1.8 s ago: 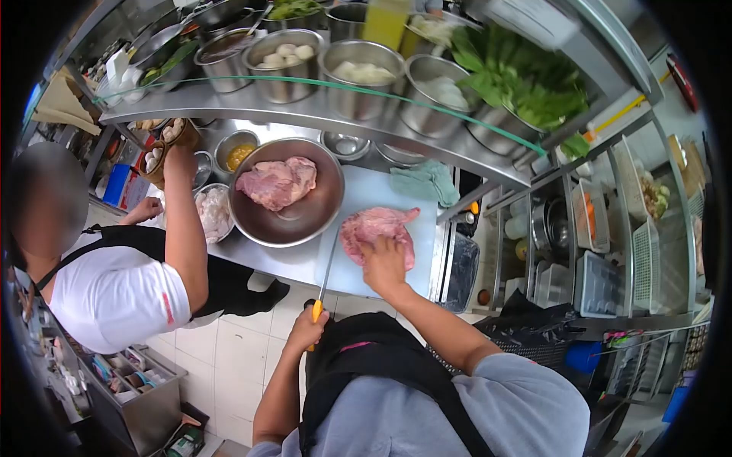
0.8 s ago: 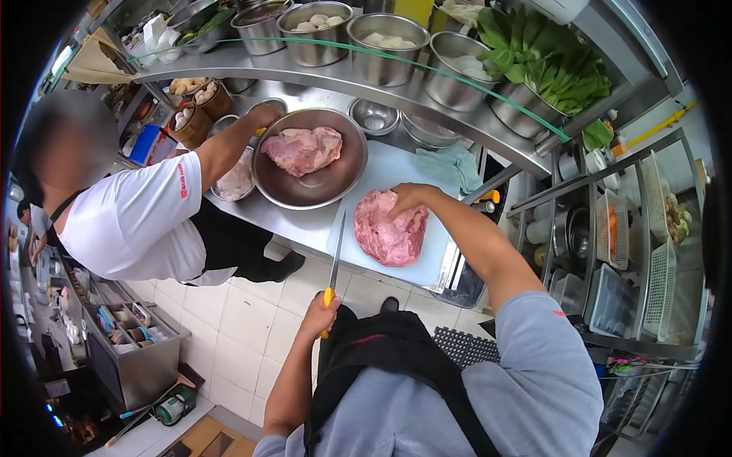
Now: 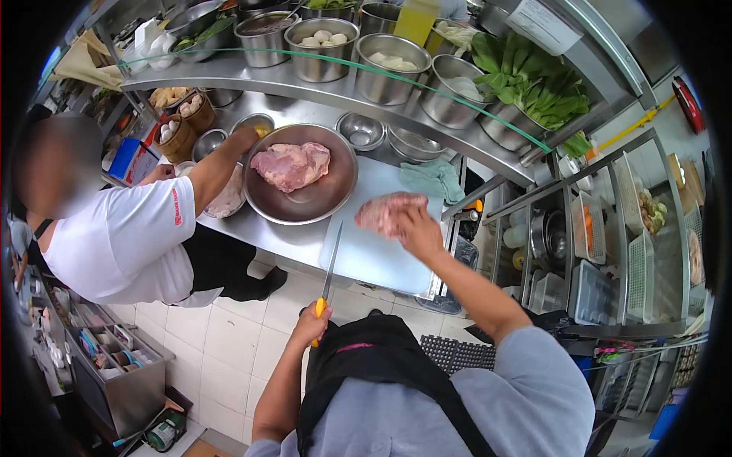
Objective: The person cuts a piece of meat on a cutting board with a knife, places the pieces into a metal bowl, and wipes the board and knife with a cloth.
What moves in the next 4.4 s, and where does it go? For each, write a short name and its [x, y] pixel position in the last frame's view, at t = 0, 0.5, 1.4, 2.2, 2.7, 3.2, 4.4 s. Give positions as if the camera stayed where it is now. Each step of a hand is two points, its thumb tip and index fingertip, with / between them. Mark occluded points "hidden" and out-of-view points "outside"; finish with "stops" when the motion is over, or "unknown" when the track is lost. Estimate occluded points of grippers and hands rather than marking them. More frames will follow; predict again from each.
yellow-handled knife: [328, 282] [331, 278] [331, 278] [385, 244] [382, 248] [347, 266] [358, 279]
large marbled piece of meat: [389, 214] [396, 233] [390, 238] [387, 239] [389, 239] [390, 244] [382, 227]
left hand: [331, 309]/[327, 313] [331, 306]/[316, 293] [334, 308]/[322, 297] [377, 271]/[368, 267] [375, 272]/[367, 267] [349, 287]/[343, 292] [358, 291]/[354, 299]
right hand: [401, 231]/[396, 217] [412, 266]/[407, 251] [392, 223]/[384, 211] [427, 213]/[421, 213] [414, 246]/[418, 225] [404, 258]/[399, 238] [395, 248]/[397, 233]

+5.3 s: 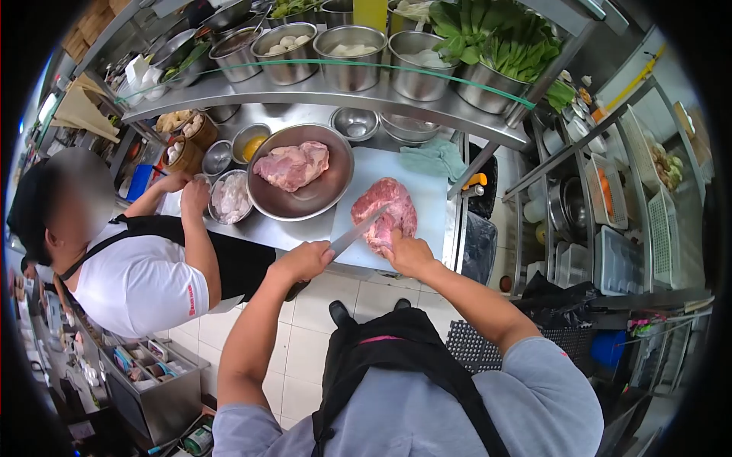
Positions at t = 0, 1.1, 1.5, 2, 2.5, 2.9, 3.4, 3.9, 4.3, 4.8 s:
yellow-handled knife: [340, 244] [346, 264] [354, 271] [365, 273] [389, 253] [395, 260] [402, 264] [402, 294] [371, 271] [332, 281]
large marbled piece of meat: [384, 214] [381, 216] [381, 217] [381, 218] [380, 222] [385, 227] [387, 232] [397, 237] stops
small pink meat trimming: hidden hidden hidden hidden hidden hidden hidden hidden [422, 173] [432, 186]
left hand: [332, 252]/[325, 255] [344, 270]/[337, 277] [353, 277]/[349, 283] [364, 276]/[365, 284] [388, 260]/[386, 269] [398, 265]/[397, 275] [406, 263]/[404, 275] [399, 298]/[398, 308] [366, 287]/[367, 295] [330, 296]/[329, 305]
right hand: [386, 252]/[399, 233] [392, 251]/[401, 241] [397, 245]/[405, 238] [397, 251]/[402, 239] [400, 256]/[404, 245] [411, 256]/[414, 243] [416, 242]/[423, 234] [413, 217]/[421, 211] [419, 173]/[431, 168] [413, 235]/[415, 237]

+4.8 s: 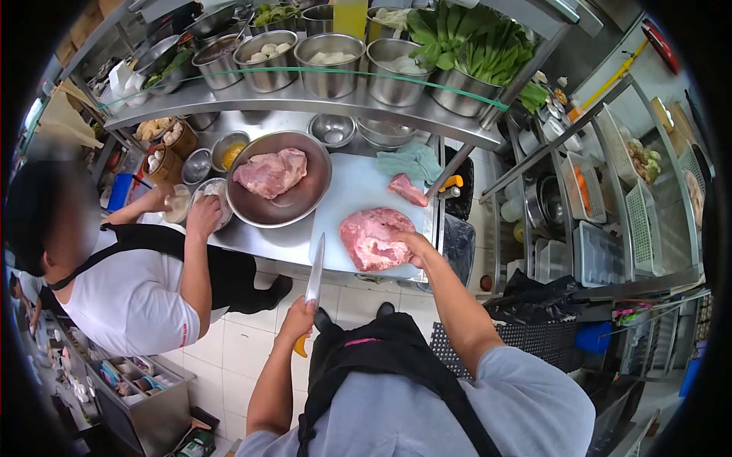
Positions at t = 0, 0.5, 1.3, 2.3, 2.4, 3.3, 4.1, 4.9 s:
yellow-handled knife: [313, 286] [313, 280] [347, 227] [327, 231] [326, 227] [356, 236] [355, 232] [358, 212]
large marbled piece of meat: [376, 238] [378, 193] [366, 220] [359, 229] [357, 230] [358, 218] stops
left hand: [313, 301]/[312, 310] [310, 297]/[308, 306] [343, 249]/[335, 244] [330, 250]/[321, 252] [330, 250]/[322, 252] [355, 249]/[348, 246] [354, 243]/[344, 241] [356, 225]/[351, 223]
right hand: [391, 238]/[393, 240] [381, 213]/[390, 193] [379, 218]/[383, 196] [364, 210]/[363, 218] [365, 211]/[361, 218] [374, 206]/[378, 190] stops

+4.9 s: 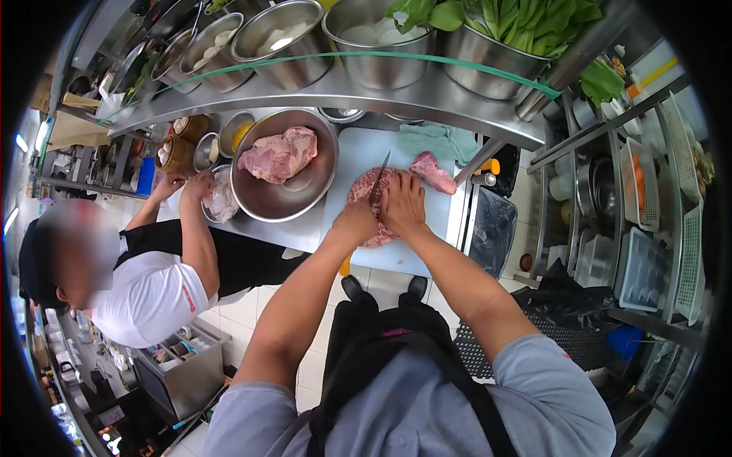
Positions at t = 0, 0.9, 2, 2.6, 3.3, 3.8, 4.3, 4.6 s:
yellow-handled knife: [369, 202] [365, 238] [360, 252] [364, 253] [369, 239] [368, 252] [342, 270] [371, 220]
left hand: [366, 219]/[362, 214] [366, 252]/[361, 246] [361, 265]/[357, 256] [360, 269]/[357, 262] [369, 260]/[364, 253] [365, 268]/[361, 265] [342, 290]/[334, 286] [366, 231]/[362, 225]

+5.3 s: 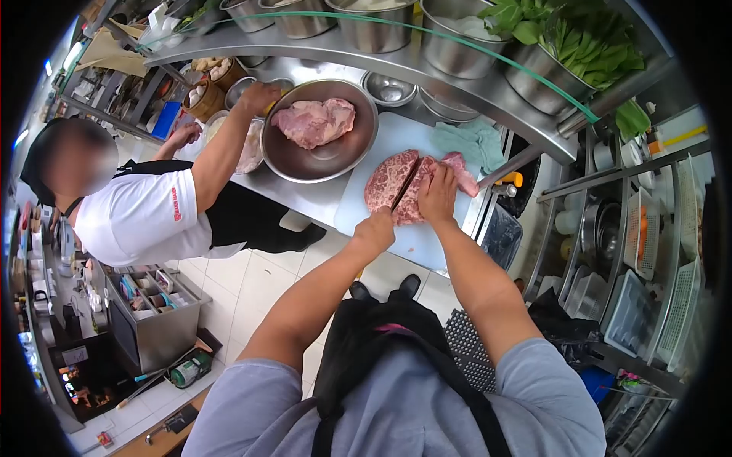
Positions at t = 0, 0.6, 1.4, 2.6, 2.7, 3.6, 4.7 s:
yellow-handled knife: [391, 210] [353, 255] [398, 217] [382, 242] [392, 239] [351, 171] [351, 171]
large marbled piece of meat: [393, 182] [393, 182] [393, 182] [393, 182] [393, 182] [410, 185] [323, 152]
cut strip of marbled meat: hidden [419, 196] [434, 217] [447, 229] [451, 234] [446, 211] [356, 124]
left hand: [383, 228]/[382, 220] [345, 273]/[337, 271] [384, 228]/[382, 222] [364, 258]/[353, 252] [374, 252]/[364, 246] [399, 197]/[406, 165] [302, 156]/[307, 133]
right hand: [425, 180]/[433, 169] [407, 187]/[442, 171] [433, 208]/[462, 192] [463, 223]/[471, 205] [468, 231]/[476, 216] [455, 196]/[452, 188] [441, 164]/[444, 154]

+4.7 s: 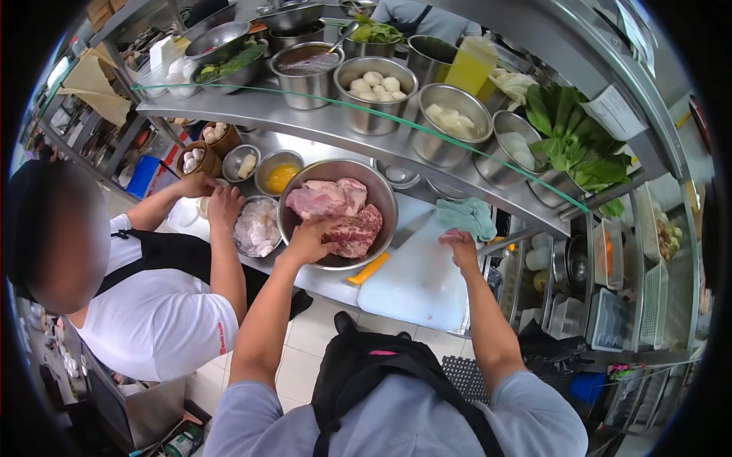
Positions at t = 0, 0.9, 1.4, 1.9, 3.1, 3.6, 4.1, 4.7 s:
yellow-handled knife: [390, 249] [390, 249] [390, 249] [390, 249] [390, 249] [387, 248] [372, 297] [358, 319]
large pale pink fatty meat: [326, 198] [333, 191] [341, 185] [353, 188] [430, 263] [433, 265] [440, 258] [427, 273]
left hand: [332, 244]/[337, 220] [327, 186]/[315, 177] [330, 177]/[320, 168] [331, 174]/[341, 180] [404, 257]/[427, 251] [386, 273]/[389, 261] [371, 329]/[367, 309] [352, 358]/[348, 341]
right hand: [449, 240]/[449, 230] [383, 235]/[391, 205] [354, 204]/[369, 184] [346, 180]/[371, 180] [465, 245]/[458, 247] [462, 255]/[462, 256] [459, 234]/[458, 225] [421, 318]/[419, 312]

